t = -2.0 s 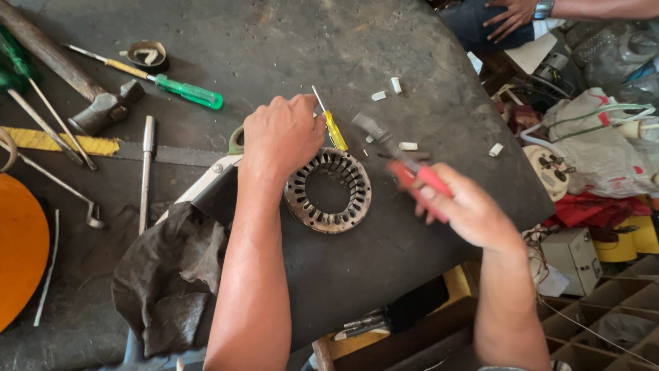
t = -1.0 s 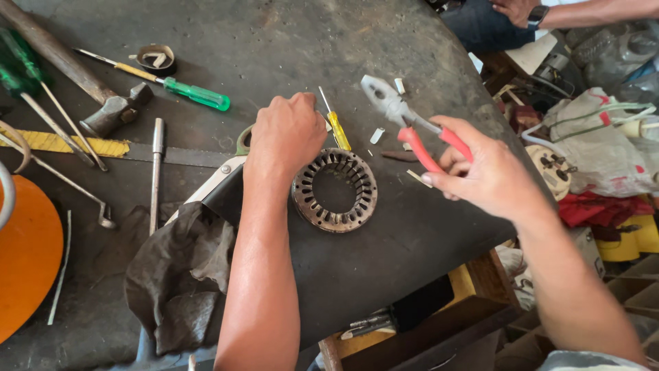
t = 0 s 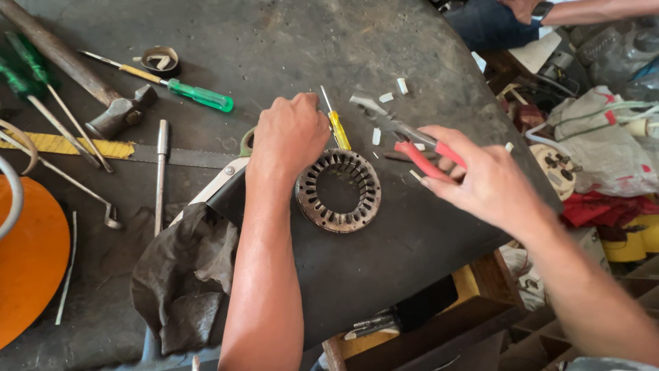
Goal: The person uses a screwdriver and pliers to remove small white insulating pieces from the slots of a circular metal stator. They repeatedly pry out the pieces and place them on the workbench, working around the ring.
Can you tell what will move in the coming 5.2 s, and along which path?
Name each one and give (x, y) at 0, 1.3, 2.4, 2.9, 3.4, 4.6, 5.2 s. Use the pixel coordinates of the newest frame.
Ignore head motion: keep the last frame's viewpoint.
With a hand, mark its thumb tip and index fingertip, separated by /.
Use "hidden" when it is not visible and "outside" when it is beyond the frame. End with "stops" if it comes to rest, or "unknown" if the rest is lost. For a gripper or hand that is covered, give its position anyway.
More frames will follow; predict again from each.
circular metal stator: (338, 191) (339, 191) (342, 191) (341, 191) (341, 191) (326, 178) (319, 169)
red-handled pliers: (408, 137) (388, 181) (416, 202) (402, 198) (394, 175) (437, 175) (468, 216)
left hand: (317, 110)/(311, 109) (318, 110)/(310, 109) (321, 112)/(312, 111) (321, 120)/(324, 113) (315, 121)/(316, 113) (314, 144)/(335, 115) (313, 146)/(331, 100)
right hand: (426, 182)/(427, 128) (430, 210)/(416, 172) (447, 235)/(459, 188) (436, 230)/(434, 189) (422, 196)/(423, 168) (422, 199)/(440, 161) (425, 304)/(437, 265)

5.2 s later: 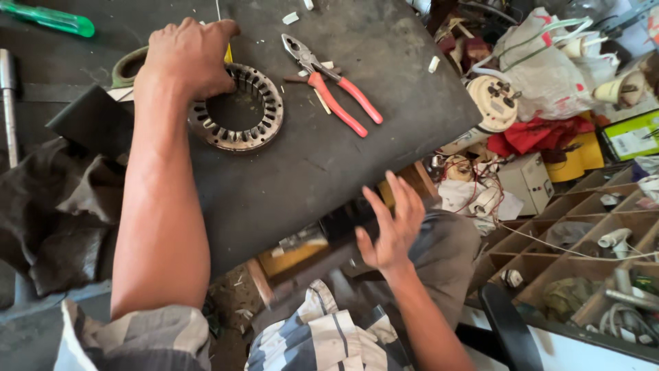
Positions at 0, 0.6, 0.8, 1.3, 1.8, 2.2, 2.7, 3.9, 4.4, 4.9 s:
circular metal stator: (237, 107) (228, 77) (224, 75) (212, 91) (218, 99) (218, 109) (216, 113) (212, 108) (216, 106) (218, 106)
small yellow-handled screwdriver: (227, 49) (227, 49) (227, 49) (227, 49) (236, 38) (260, 43) (276, 43) (261, 160) (247, 157) (267, 170)
small white insulating piece: hidden hidden hidden hidden (218, 139) (221, 149) (222, 154) (220, 149) stops
left hand: (223, 80)/(235, 25) (237, 57)/outside (238, 55)/outside (228, 74)/(219, 5) (231, 79)/(222, 17) (250, 72)/(229, 40) (252, 67)/(227, 60) (235, 89)/(209, 50) (241, 89)/(219, 49) (242, 90)/(220, 49)
right hand: (357, 228)/(369, 190) (343, 174)/(347, 134) (339, 172)/(349, 132) (267, 78)/(238, 36) (253, 64)/(235, 46) (277, 68)/(267, 36) (294, 54)/(280, 28) (261, 157)/(261, 141) (261, 172)/(248, 144) (278, 177)/(264, 152)

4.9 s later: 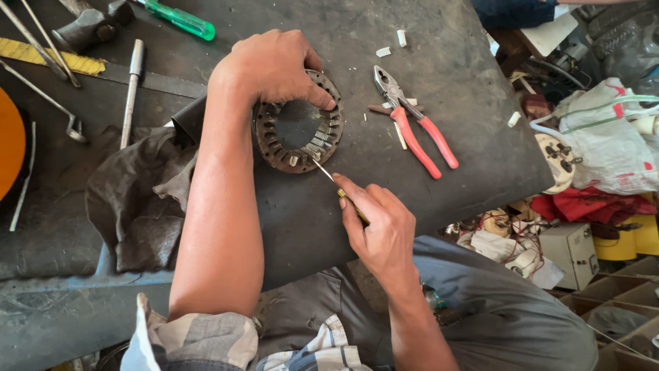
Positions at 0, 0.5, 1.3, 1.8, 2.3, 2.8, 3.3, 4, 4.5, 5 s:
circular metal stator: (299, 121) (297, 120) (304, 123) (306, 124) (303, 123) (307, 125) (313, 128) stops
small yellow-handled screwdriver: (344, 195) (344, 190) (339, 171) (338, 161) (340, 182) (343, 162) (336, 166) (358, 157) (348, 140) (357, 159)
small white insulating piece: (293, 161) (294, 161) (297, 162) (297, 162) (296, 161) (300, 165) (300, 167) (300, 169) stops
left hand: (327, 111)/(312, 70) (325, 110)/(310, 67) (333, 112)/(318, 73) (338, 112)/(322, 71) (335, 111)/(318, 70) (336, 110)/(317, 71) (340, 111)/(327, 76) (348, 101)/(336, 82) (345, 100)/(338, 87) (351, 110)/(342, 94)
right hand: (344, 200)/(338, 174) (344, 193)/(338, 169) (346, 183)/(336, 165) (355, 164)/(344, 161) (335, 189)/(336, 171) (333, 173)/(338, 158) (329, 174)/(342, 157) (347, 175)/(344, 157) (318, 152)/(325, 147) (333, 173)/(322, 151)

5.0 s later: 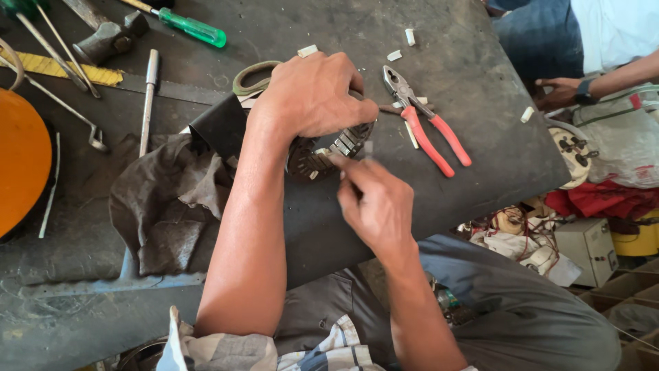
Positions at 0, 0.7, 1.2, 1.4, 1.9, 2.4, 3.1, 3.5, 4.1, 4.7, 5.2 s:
circular metal stator: (328, 132) (320, 133) (349, 98) (345, 102) (341, 102) (342, 103) (346, 103) stops
small yellow-handled screwdriver: (369, 160) (377, 198) (391, 192) (391, 186) (380, 175) (363, 165) (377, 186) (371, 176) (370, 159) (372, 156) (375, 151)
small white insulating piece: (314, 174) (309, 173) (350, 136) (350, 140) (349, 138) (348, 139) (350, 140) (349, 140) (347, 135) stops
left hand: (361, 110)/(352, 95) (354, 123)/(338, 85) (376, 74)/(351, 38) (373, 74)/(339, 43) (368, 78)/(333, 39) (370, 81)/(336, 43) (373, 81)/(341, 43) (371, 80)/(339, 43) (371, 81)/(341, 40) (376, 82)/(348, 48) (374, 81)/(343, 42)
right hand: (344, 174)/(334, 152) (366, 203)/(382, 143) (383, 192)/(383, 166) (384, 183)/(382, 162) (372, 175)/(369, 154) (360, 163)/(357, 141) (371, 185)/(368, 165) (369, 178)/(365, 156) (374, 164)/(362, 145) (366, 161)/(373, 144) (370, 155)/(376, 137)

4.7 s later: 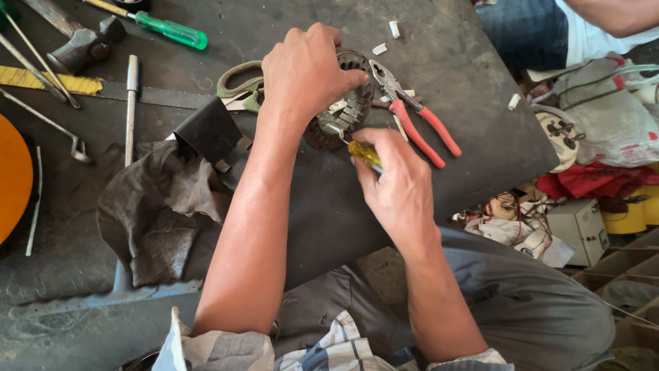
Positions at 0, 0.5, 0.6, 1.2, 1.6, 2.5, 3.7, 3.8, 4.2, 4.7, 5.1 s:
circular metal stator: (336, 100) (335, 99) (335, 99) (337, 100) (337, 100) (338, 100) (346, 117) stops
red-handled pliers: (411, 110) (411, 110) (411, 110) (411, 110) (411, 110) (411, 110) (416, 119) (427, 127) (442, 200) (358, 205) (365, 203)
small yellow-handled screwdriver: (361, 151) (364, 146) (365, 147) (357, 144) (359, 140) (355, 134) (393, 126) stops
left hand: (361, 76)/(332, 43) (360, 75)/(326, 37) (359, 74)/(326, 39) (360, 76)/(328, 39) (361, 76)/(329, 39) (364, 76)/(334, 38) (384, 114)/(360, 78) (383, 114)/(364, 73) (384, 120)/(372, 77) (380, 123)/(370, 83) (380, 127)/(371, 89)
right hand: (356, 157)/(362, 139) (359, 150)/(364, 132) (358, 150)/(364, 135) (352, 150)/(357, 128) (356, 147)/(360, 122) (358, 141)/(357, 105) (427, 155)/(439, 142) (439, 163)/(450, 151) (448, 268)/(439, 254) (397, 267)/(362, 235) (389, 263)/(375, 240)

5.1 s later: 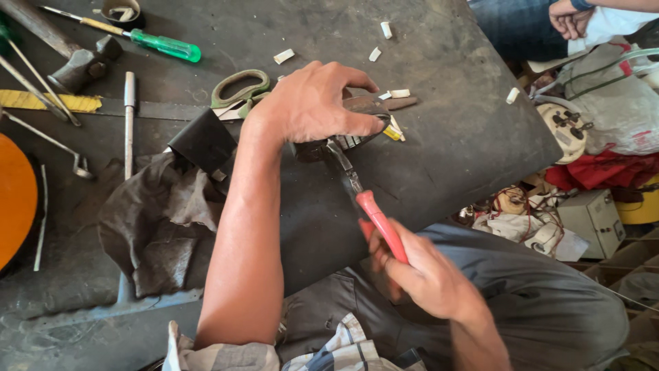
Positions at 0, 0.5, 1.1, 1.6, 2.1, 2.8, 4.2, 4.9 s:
circular metal stator: (340, 124) (341, 122) (334, 119) (332, 111) (326, 110) (315, 108) (300, 113) (297, 106)
red-handled pliers: (364, 204) (382, 187) (354, 178) (451, 186) (435, 115) stops
small yellow-handled screwdriver: (391, 132) (391, 132) (391, 132) (391, 132) (391, 132) (391, 132) (401, 166) (401, 165)
small white insulating piece: (331, 144) (333, 137) (321, 138) (427, 117) (399, 67) (400, 61) stops
left hand: (374, 128)/(364, 90) (380, 117)/(367, 84) (365, 109)/(357, 79) (362, 84)/(354, 56) (358, 79)/(338, 65) (352, 62)/(309, 58) (333, 96)/(316, 79) outside/(301, 71)
right hand: (391, 264)/(377, 241) (412, 229)/(406, 198) (378, 215)/(371, 212) (462, 238)/(451, 226) (435, 168)/(455, 136) (380, 156)/(382, 127) (375, 145)/(380, 130) (370, 143)/(376, 129)

